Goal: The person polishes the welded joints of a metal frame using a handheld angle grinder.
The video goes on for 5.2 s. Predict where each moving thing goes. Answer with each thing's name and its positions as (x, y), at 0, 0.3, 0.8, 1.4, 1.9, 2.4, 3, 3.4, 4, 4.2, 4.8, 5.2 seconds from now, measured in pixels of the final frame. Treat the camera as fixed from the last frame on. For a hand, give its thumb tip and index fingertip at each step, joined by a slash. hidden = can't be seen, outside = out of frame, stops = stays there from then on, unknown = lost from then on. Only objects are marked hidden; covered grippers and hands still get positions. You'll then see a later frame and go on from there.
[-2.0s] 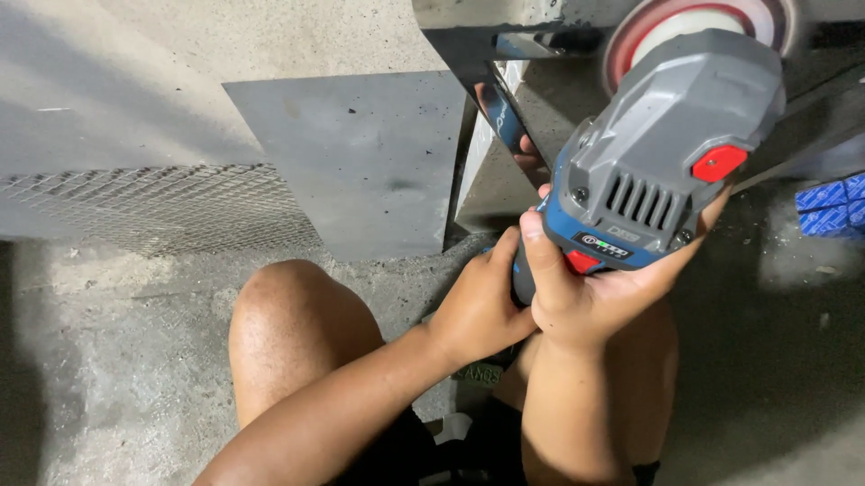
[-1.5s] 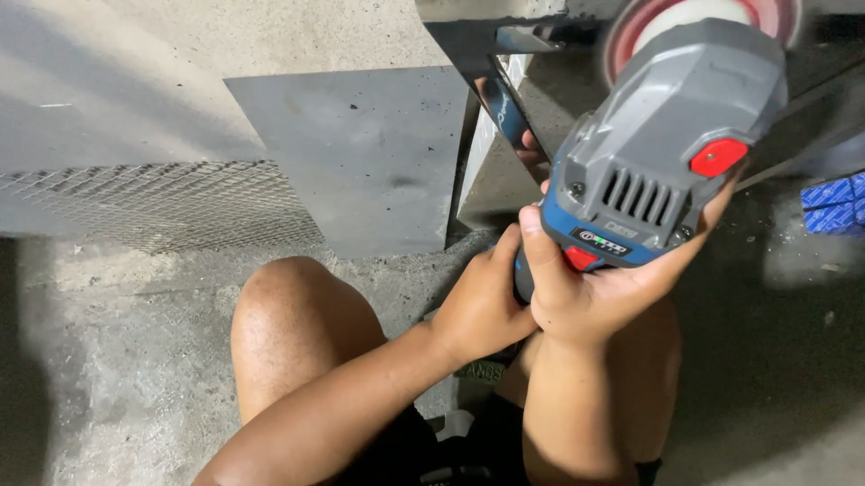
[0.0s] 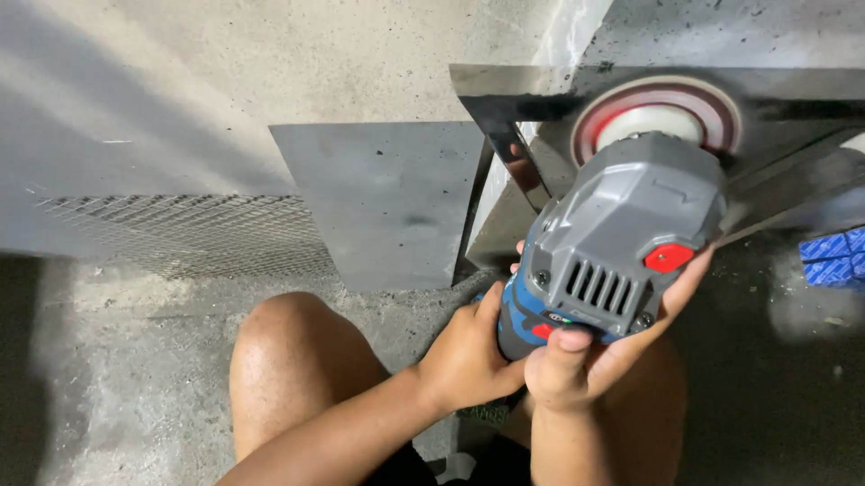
blue and gray angle grinder: (616, 240) (553, 205) (616, 237) (582, 229) (563, 222) (574, 217) (562, 215) (531, 211) (531, 207) (563, 215) (559, 202) (542, 198)
left hand: (531, 356)/(520, 297) (509, 333)/(495, 282) (514, 365)/(501, 295) (507, 358)/(503, 290) (501, 361)/(490, 295) (503, 353)/(488, 287) (500, 351)/(483, 291) (502, 347)/(476, 286) (502, 344)/(478, 286) (506, 351)/(481, 298) (503, 350)/(479, 297) (503, 349)/(477, 290)
right hand: (573, 332)/(700, 247) (489, 302)/(658, 198) (561, 318)/(693, 241) (519, 312)/(647, 236) (502, 312)/(629, 229) (514, 306)/(635, 225) (498, 298)/(621, 224) (487, 304)/(600, 211) (494, 304)/(599, 206) (515, 303)/(624, 219) (509, 292)/(620, 208) (498, 294)/(608, 201)

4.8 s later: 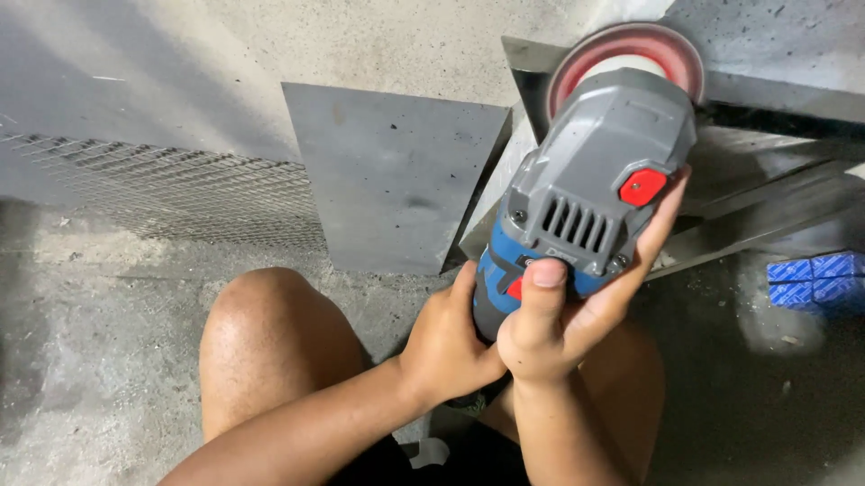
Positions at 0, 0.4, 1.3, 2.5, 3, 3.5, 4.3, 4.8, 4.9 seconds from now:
blue and gray angle grinder: (592, 182) (576, 176) (546, 170) (611, 205) (604, 197) (605, 191) (574, 182) (573, 183) (556, 183)
left hand: (513, 332)/(492, 278) (514, 330)/(492, 270) (511, 324)/(490, 260) (521, 335)/(505, 284) (522, 333)/(503, 281) (523, 332)/(504, 278) (519, 329)/(500, 261) (520, 326)/(501, 270) (520, 324)/(501, 259)
right hand: (545, 264)/(668, 185) (535, 265)/(657, 177) (510, 262)/(626, 163) (566, 282)/(679, 218) (555, 282)/(673, 203) (556, 277)/(676, 200) (531, 269)/(648, 182) (527, 270)/(646, 184) (517, 272)/(635, 176)

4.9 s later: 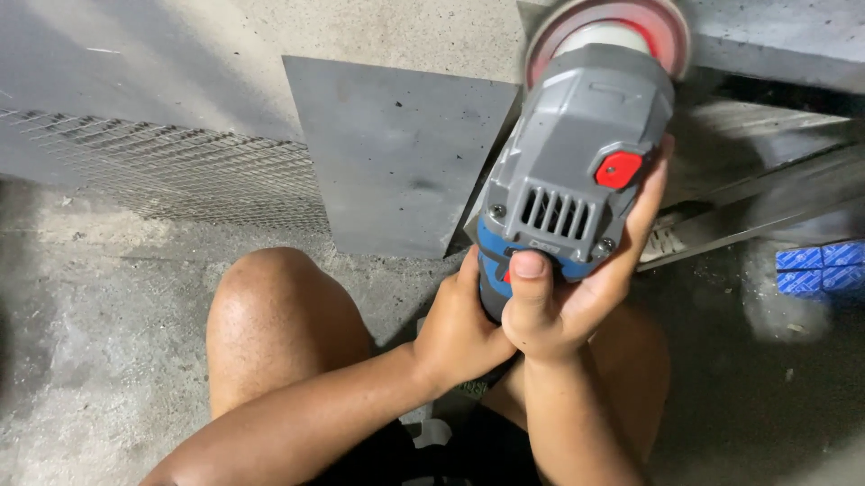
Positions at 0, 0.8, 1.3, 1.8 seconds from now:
blue and gray angle grinder: (569, 165) (601, 162) (651, 203) (635, 196)
left hand: (527, 312)/(507, 246) (525, 318)/(502, 261) (534, 324)/(514, 252) (530, 324)/(515, 265)
right hand: (527, 258)/(657, 157) (544, 250)/(676, 162) (611, 285)/(720, 219) (595, 272)/(711, 210)

